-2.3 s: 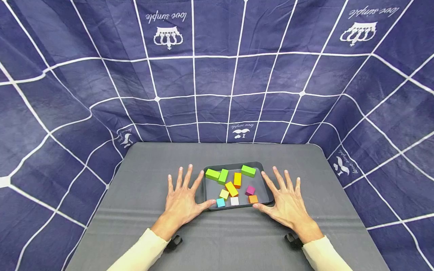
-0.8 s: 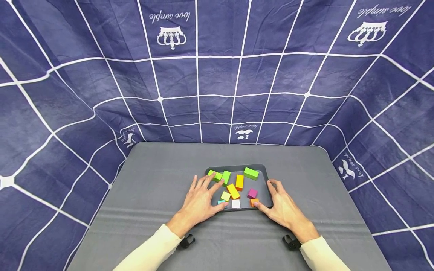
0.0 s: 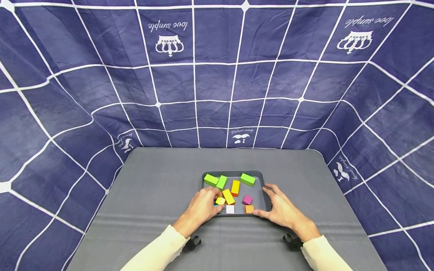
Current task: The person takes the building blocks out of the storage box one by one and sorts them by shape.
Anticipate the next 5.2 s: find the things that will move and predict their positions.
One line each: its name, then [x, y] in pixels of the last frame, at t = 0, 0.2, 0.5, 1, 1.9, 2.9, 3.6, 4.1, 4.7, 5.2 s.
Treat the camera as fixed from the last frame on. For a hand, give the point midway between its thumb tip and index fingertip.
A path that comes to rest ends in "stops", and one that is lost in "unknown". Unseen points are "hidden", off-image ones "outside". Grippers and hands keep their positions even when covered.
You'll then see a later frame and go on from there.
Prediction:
yellow cube block: [220, 201] [220, 201] [217, 198] [207, 187] [194, 179] stops
left hand: [219, 205] [218, 205] [216, 202] [204, 189] [189, 180] [192, 179] [212, 203] [214, 212] [216, 207] [215, 208]

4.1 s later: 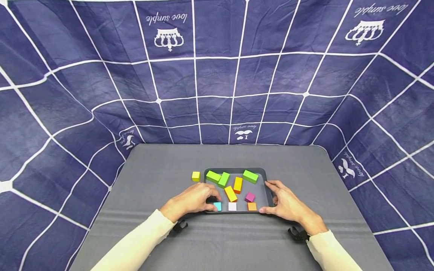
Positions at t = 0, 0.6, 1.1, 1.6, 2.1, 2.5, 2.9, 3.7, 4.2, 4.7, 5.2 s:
cyan cube block: [218, 206] [218, 203] [217, 202] [214, 198] [207, 191] [204, 186] [195, 179] [187, 176] stops
left hand: [216, 209] [218, 205] [217, 205] [213, 200] [207, 192] [202, 187] [192, 180] [184, 176] [184, 177] [184, 177] [188, 176]

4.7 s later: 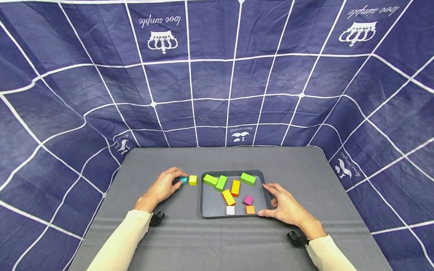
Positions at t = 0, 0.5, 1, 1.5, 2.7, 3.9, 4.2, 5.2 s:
pale pink cube block: [230, 211] [230, 211] [230, 211] [230, 211] [231, 210] [234, 202] [230, 199] [205, 190]
left hand: [180, 181] [185, 180] [200, 186] [217, 195] [229, 215] [233, 204] [229, 201] [204, 192]

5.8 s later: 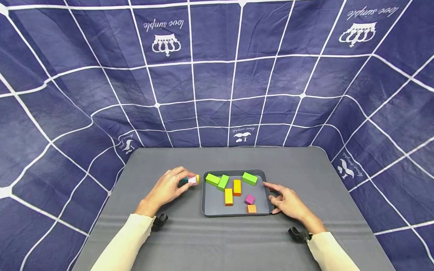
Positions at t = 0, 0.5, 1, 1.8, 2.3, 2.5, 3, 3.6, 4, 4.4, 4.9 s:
pale pink cube block: [193, 180] [180, 176] [175, 175] stops
left hand: [190, 183] [177, 179] [172, 178] [174, 179] [174, 178] [175, 176] [188, 175] [212, 179] [229, 186] [241, 195] [249, 203]

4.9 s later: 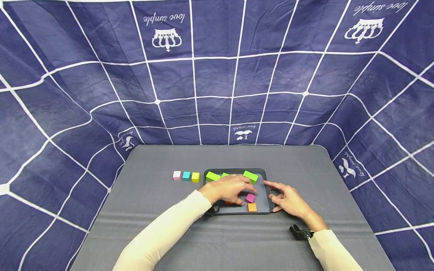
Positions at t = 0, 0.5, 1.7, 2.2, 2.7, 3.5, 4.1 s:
magenta cube block: [250, 198] [250, 198] [244, 193] [234, 188] [220, 184] [201, 179] [184, 174]
left hand: [249, 202] [251, 202] [245, 195] [234, 190] [219, 186] [199, 181] [183, 177]

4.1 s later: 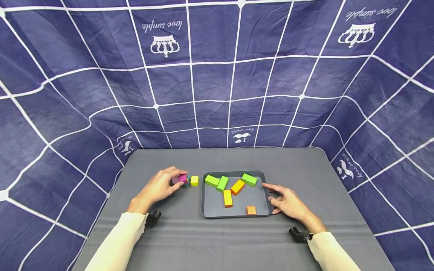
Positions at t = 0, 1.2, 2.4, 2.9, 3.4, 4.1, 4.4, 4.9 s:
magenta cube block: [182, 178] [166, 178] stops
left hand: [182, 180] [163, 179] [168, 176] [185, 179] [203, 187] [236, 199] [244, 203] [251, 209]

